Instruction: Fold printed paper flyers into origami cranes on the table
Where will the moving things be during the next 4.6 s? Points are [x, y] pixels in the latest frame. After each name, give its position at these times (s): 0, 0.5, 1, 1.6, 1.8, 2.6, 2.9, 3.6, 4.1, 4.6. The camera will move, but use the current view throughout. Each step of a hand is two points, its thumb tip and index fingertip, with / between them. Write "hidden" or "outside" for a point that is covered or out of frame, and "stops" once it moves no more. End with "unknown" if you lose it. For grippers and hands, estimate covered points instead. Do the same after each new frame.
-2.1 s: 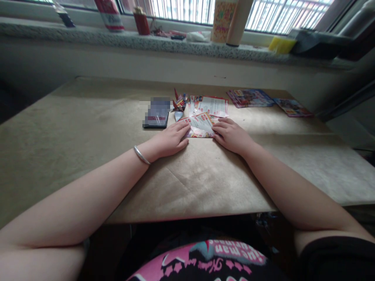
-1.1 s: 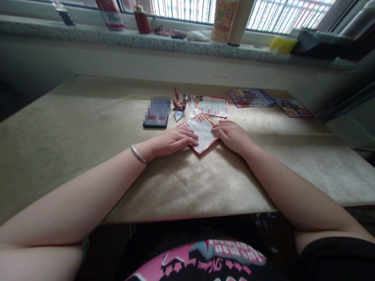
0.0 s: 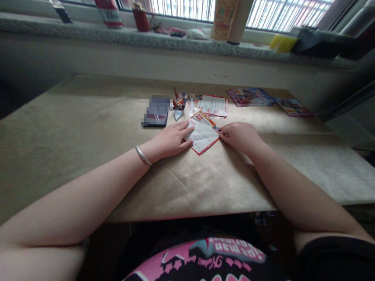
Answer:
left hand: [193, 142]/[193, 128] [193, 145]/[197, 140] [193, 145]/[197, 132] [191, 139]/[193, 128] [191, 139]/[192, 128] [193, 145]/[192, 138] [189, 146]/[191, 136] [183, 131]/[187, 126] [183, 131]/[186, 118] [189, 141]/[196, 140]
right hand: [220, 134]/[219, 136] [222, 129]/[221, 123] [203, 149]/[201, 142] [201, 151]/[196, 151] [207, 145]/[205, 148] [219, 141]/[215, 145] [223, 141]/[218, 142] [216, 134]/[218, 131] [218, 134]/[218, 132] [214, 144]/[211, 145]

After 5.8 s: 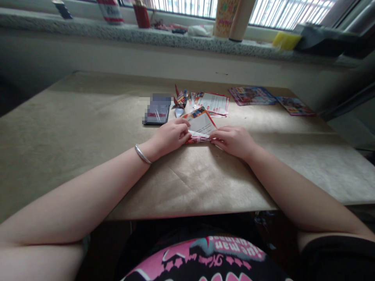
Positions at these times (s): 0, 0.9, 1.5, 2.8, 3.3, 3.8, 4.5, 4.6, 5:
left hand: [190, 134]/[187, 138] [190, 133]/[189, 134] [192, 136]/[194, 135] [193, 137]/[196, 134] [197, 142]/[200, 133] [198, 144]/[204, 134] [200, 145]/[207, 135] stops
right hand: [213, 141]/[210, 140] [209, 140]/[203, 140] [209, 137]/[203, 137] [215, 137]/[209, 139] [215, 137]/[209, 139] [218, 136]/[210, 138] [215, 138]/[209, 139] [216, 139]/[210, 140] [221, 139]/[215, 141]

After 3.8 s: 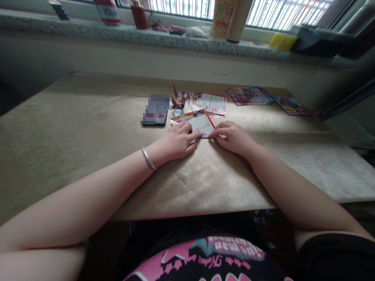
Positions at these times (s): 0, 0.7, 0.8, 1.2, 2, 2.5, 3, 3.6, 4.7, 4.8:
left hand: [196, 144]/[202, 134] [199, 145]/[205, 135] [199, 145]/[205, 135] [199, 146]/[205, 135] [199, 146]/[205, 135] [199, 147]/[205, 135] [199, 147]/[206, 137] [193, 145]/[198, 140] [174, 139]/[176, 143] [174, 139]/[176, 143]
right hand: [216, 136]/[209, 138] [213, 138]/[207, 139] [214, 139]/[208, 140] [219, 139]/[214, 141] [228, 140]/[223, 142] [217, 139]/[211, 141] stops

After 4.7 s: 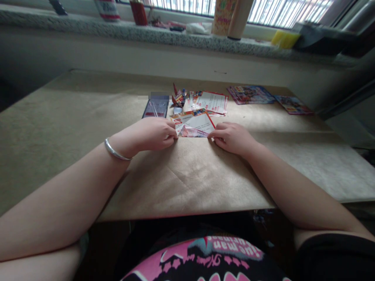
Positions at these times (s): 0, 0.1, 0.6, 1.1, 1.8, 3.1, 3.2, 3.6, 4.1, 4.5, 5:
partly folded printed paper flyer: [195, 125] [195, 125] [195, 123] [195, 123] [196, 126] [203, 134] [203, 134] [204, 134] [199, 133] [197, 131] [199, 130]
left hand: [172, 137]/[174, 142] [172, 137]/[174, 142] [187, 142]/[194, 137] [184, 140]/[194, 138] [174, 137]/[178, 142] [183, 141]/[190, 142] [186, 144]/[193, 139] [189, 144]/[199, 141] [187, 139]/[192, 134] [193, 151]/[192, 123] [188, 144]/[195, 132]
right hand: [215, 139]/[209, 139] [215, 138]/[209, 139] [201, 140]/[195, 138] [207, 137]/[199, 137] [221, 136]/[213, 140] [226, 128]/[214, 123] [224, 129]/[212, 125] [220, 129]/[213, 130] [214, 139]/[207, 141] [210, 142]/[200, 139] [215, 140]/[209, 140]

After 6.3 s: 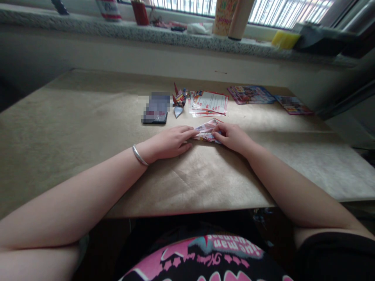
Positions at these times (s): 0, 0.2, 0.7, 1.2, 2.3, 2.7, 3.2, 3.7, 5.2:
partly folded printed paper flyer: [207, 131] [207, 131] [211, 135] [215, 132] [213, 130] [213, 130] [211, 131] stops
left hand: [192, 145]/[200, 135] [190, 141]/[199, 133] [190, 145]/[202, 138] [194, 150]/[202, 137] [200, 146]/[205, 136] [195, 143]/[204, 137] [196, 143]/[205, 136] [196, 143]/[205, 136] [188, 140]/[194, 139]
right hand: [213, 135]/[213, 137] [213, 132]/[213, 134] [216, 135]/[216, 137] [222, 131]/[222, 134] [213, 132]/[216, 132] [214, 131]/[216, 132] [214, 130]/[215, 132] [208, 132]/[212, 133] [209, 132]/[212, 134]

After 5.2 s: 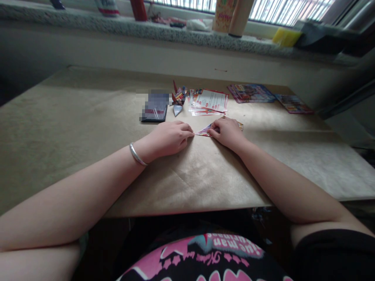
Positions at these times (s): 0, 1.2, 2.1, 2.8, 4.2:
left hand: [187, 138]/[193, 137] [198, 145]/[201, 135] [191, 137]/[192, 139] [189, 139]/[191, 138] [188, 138]/[189, 139]
right hand: [209, 131]/[211, 132] [210, 130]/[210, 130] [202, 138]/[204, 140] [204, 131]/[207, 132] [205, 131]/[208, 132]

